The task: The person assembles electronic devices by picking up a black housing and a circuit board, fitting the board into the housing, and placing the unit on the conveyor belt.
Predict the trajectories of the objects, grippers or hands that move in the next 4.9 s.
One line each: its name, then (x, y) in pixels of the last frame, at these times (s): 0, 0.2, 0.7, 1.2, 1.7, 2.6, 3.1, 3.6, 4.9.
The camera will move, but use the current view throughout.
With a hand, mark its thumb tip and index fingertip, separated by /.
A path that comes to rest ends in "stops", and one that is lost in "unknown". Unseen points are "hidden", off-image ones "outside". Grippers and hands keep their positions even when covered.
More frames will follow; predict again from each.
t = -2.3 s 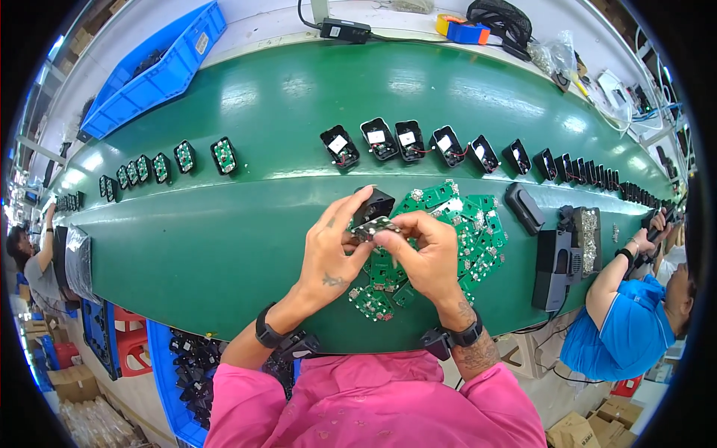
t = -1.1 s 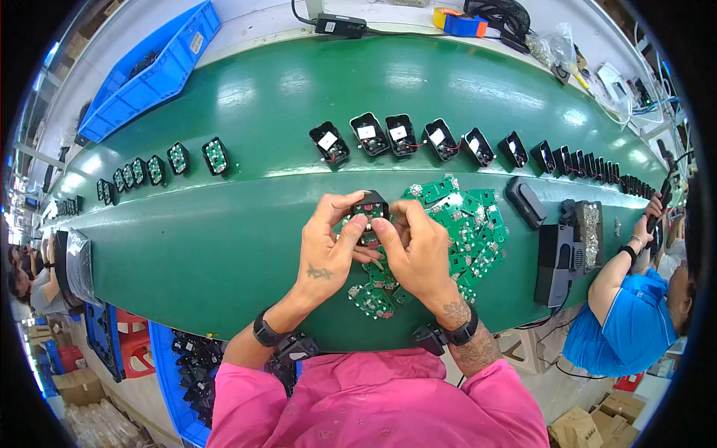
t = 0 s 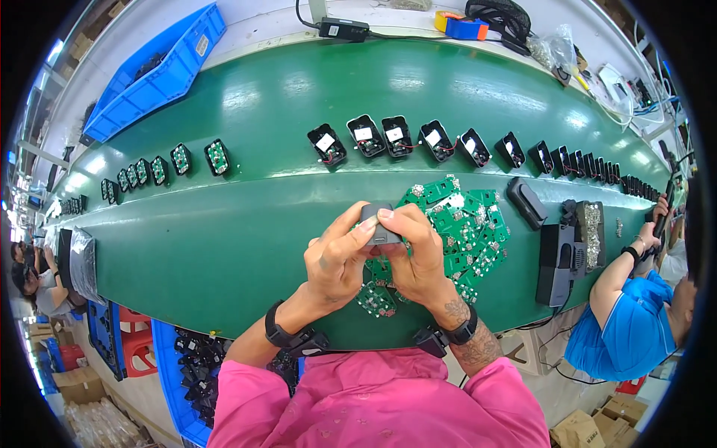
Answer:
black plastic housing: (380, 224) (386, 232) (392, 242) (403, 265) (386, 216) (267, 147) stops
black plastic housing: (327, 146) (327, 146) (327, 146) (327, 146) (327, 146) (325, 140) (383, 219) (369, 209) (384, 218)
green circuit board: hidden hidden hidden hidden hidden (362, 266) (385, 265) (401, 232) (400, 239)
left hand: (374, 238)/(370, 224) (372, 241)/(381, 230) (376, 252)/(389, 244) (397, 279)/(394, 262) (354, 221)/(355, 201) (340, 162)/(322, 118) (381, 246)/(402, 202) (376, 232)/(387, 216) (377, 238)/(392, 231)
right hand: (379, 239)/(381, 212) (385, 246)/(389, 223) (387, 252)/(392, 237) (387, 268)/(398, 251) (391, 241)/(400, 207) (373, 280)/(358, 239) (393, 281)/(384, 248) (407, 246)/(399, 212) (406, 243)/(399, 224)

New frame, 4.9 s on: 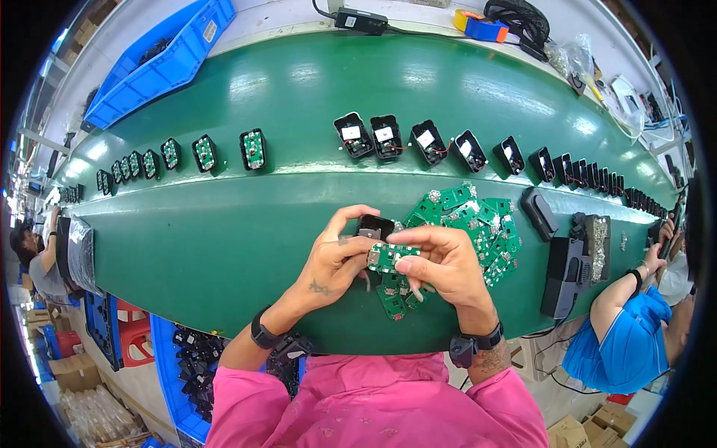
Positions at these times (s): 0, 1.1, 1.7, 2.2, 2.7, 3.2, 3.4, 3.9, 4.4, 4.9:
black plastic housing: (375, 234) (391, 235) (380, 219) (394, 219) (396, 221) (395, 224) (399, 221) (404, 222) (400, 216) (400, 212)
green circuit board: (392, 258) (375, 245) (378, 234) (382, 241) (384, 242) (386, 242) (386, 239) (391, 242) (394, 234) (391, 232)
left hand: (368, 255)/(385, 248) (390, 251)/(392, 213) (374, 234)/(369, 198) (382, 244)/(379, 203) (379, 250)/(379, 204) (378, 243)/(381, 194) (382, 245)/(385, 203) (385, 247)/(396, 211) (382, 238)/(390, 204) (391, 248)/(389, 193)
right hand: (399, 264)/(392, 242) (387, 249)/(388, 239) (391, 248)/(393, 246) (390, 253)/(394, 254) (396, 254)/(400, 256) (400, 252)/(404, 252) (399, 253)/(406, 254) (399, 254)/(404, 254) (400, 246)/(404, 246) (409, 235)/(410, 231)

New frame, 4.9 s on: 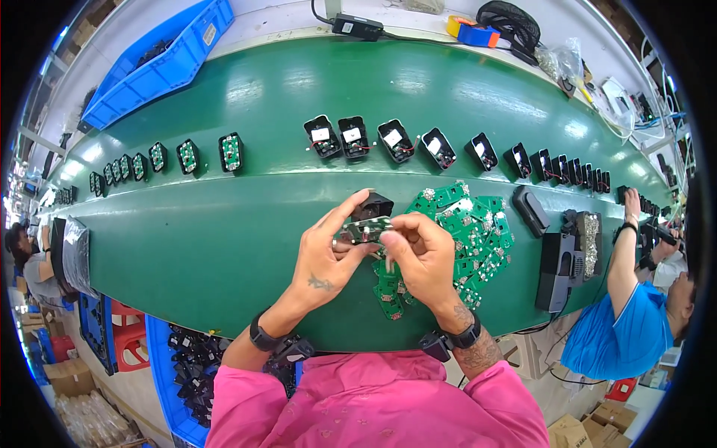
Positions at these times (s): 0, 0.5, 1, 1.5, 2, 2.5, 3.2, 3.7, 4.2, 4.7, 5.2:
black plastic housing: (372, 211) (380, 218) (375, 212) (375, 220) (379, 221) (384, 226) (399, 242) (375, 216) (355, 202) (276, 138) (266, 138)
green circuit board: (366, 231) (379, 251) (378, 230) (375, 227) (378, 227) (384, 232) (378, 223) (375, 216) (318, 170) (276, 137) (266, 136)
left hand: (368, 247)/(364, 192) (367, 242)/(376, 202) (358, 231)/(360, 190) (367, 223)/(365, 203) (370, 220)/(367, 207) (376, 224)/(374, 210) (387, 250)/(389, 242) (363, 207)/(364, 205) (336, 196)/(347, 196) (267, 131)/(267, 125) (314, 157)/(299, 109)
right hand: (385, 234)/(386, 230) (382, 237)/(387, 252) (384, 236)/(390, 244) (385, 232)/(391, 218) (388, 232)/(383, 196) (394, 224)/(388, 199) (388, 253)/(397, 230) (399, 231)/(401, 189) (409, 228)/(402, 201) (393, 257)/(391, 215) (398, 246)/(414, 195)

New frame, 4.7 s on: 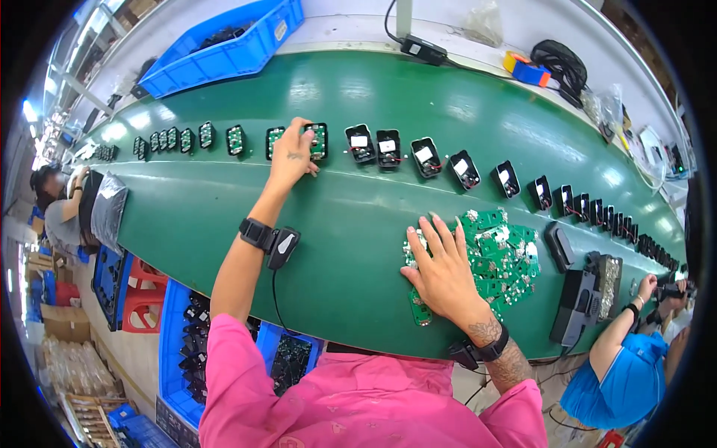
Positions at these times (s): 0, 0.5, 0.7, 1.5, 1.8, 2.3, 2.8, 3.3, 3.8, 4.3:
black plastic housing: (361, 143) (361, 143) (356, 135) (434, 237) (428, 230) (441, 232) (446, 231) (456, 236) (461, 237) (464, 244)
green circuit board: hidden hidden (443, 258) (461, 244) (463, 237) (441, 244) (438, 244) (438, 246) (452, 244) (442, 254)
left hand: (310, 133)/(310, 128) (350, 165)/(342, 117) (367, 159)/(349, 118) (429, 265)/(442, 238) (421, 237)/(432, 237) (426, 254)/(441, 244) (442, 263)/(442, 215) (450, 257)/(452, 222) (451, 256)/(451, 217) (453, 262)/(456, 228)
right hand: (408, 272)/(412, 230) (414, 261)/(436, 214) (422, 266)/(430, 223) (467, 239)/(467, 217) (470, 239)/(468, 220) (457, 243)/(454, 256) (453, 242)/(457, 261) (457, 251)/(460, 242) (450, 256)/(452, 247) (453, 259)/(455, 253)

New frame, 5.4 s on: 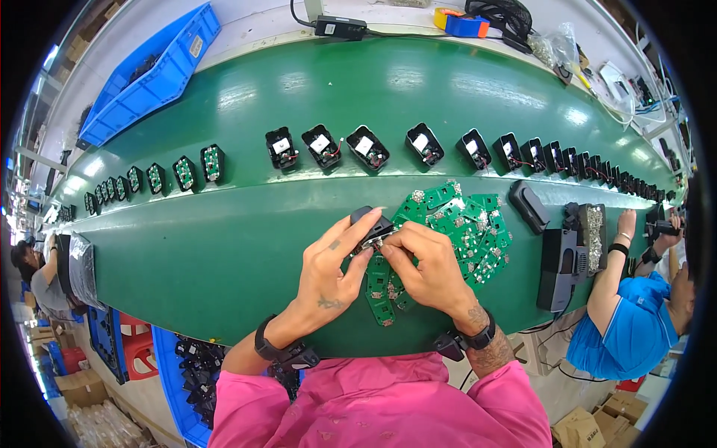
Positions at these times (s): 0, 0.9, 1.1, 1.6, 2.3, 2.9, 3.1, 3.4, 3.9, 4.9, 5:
black plastic housing: (371, 224) (378, 232) (382, 231) (383, 222) (388, 234) (393, 242) (397, 250) (299, 186) (248, 162) stops
green circuit board: (378, 239) (396, 243) (398, 249) (384, 244) (387, 239) (392, 245) (353, 219) (300, 184) (247, 160) stops
black plastic housing: (281, 148) (281, 148) (281, 148) (281, 148) (281, 148) (281, 148) (281, 148) (281, 148) (281, 148) (395, 229) (394, 227)
green circuit board: hidden hidden hidden hidden hidden hidden hidden hidden (399, 270) (416, 233) (416, 233)
left hand: (367, 254)/(378, 212) (379, 256)/(382, 209) (381, 256)/(385, 213) (366, 241)/(376, 197) (382, 232)/(387, 209) (383, 238)/(388, 215) (388, 245)/(390, 220) (285, 179)/(290, 160) (252, 153)/(235, 127) (394, 259)/(403, 232) (393, 258)/(401, 231)
right hand: (389, 251)/(392, 251) (401, 237)/(401, 246) (401, 240)/(403, 254) (393, 247)/(401, 256) (397, 240)/(399, 201) (396, 240)/(394, 205) (399, 246)/(398, 212) (406, 246)/(410, 218) (398, 284)/(395, 260) (432, 229)/(420, 220) (432, 227)/(419, 220)

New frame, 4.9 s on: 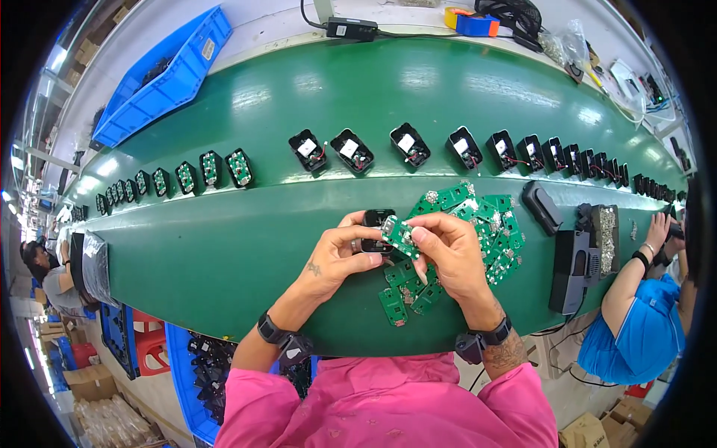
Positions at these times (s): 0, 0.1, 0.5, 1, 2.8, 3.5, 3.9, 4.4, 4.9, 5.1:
black plastic housing: (379, 232) (378, 230) (381, 234) (385, 236) (394, 224) (402, 227) (405, 225) (411, 238) (424, 226) (425, 224)
green circuit board: (400, 236) (400, 236) (399, 241) (403, 238) (399, 240) (407, 239) (412, 231) (436, 234) (420, 244) (424, 236)
left hand: (379, 262)/(388, 235) (377, 260)/(386, 234) (380, 266)/(387, 241) (384, 267)/(390, 242) (389, 251)/(381, 210) (393, 254)/(396, 217) (400, 244)/(397, 199) (415, 263)/(422, 210) (400, 240)/(414, 197) (403, 243)/(412, 201)
right hand: (415, 233)/(404, 223) (415, 231)/(404, 224) (413, 234)/(400, 229) (418, 233)/(406, 228) (409, 254)/(413, 253) (410, 251)/(413, 251) (429, 234)/(430, 231) (441, 227)/(442, 239) (426, 248)/(432, 257) (432, 237)/(439, 248)

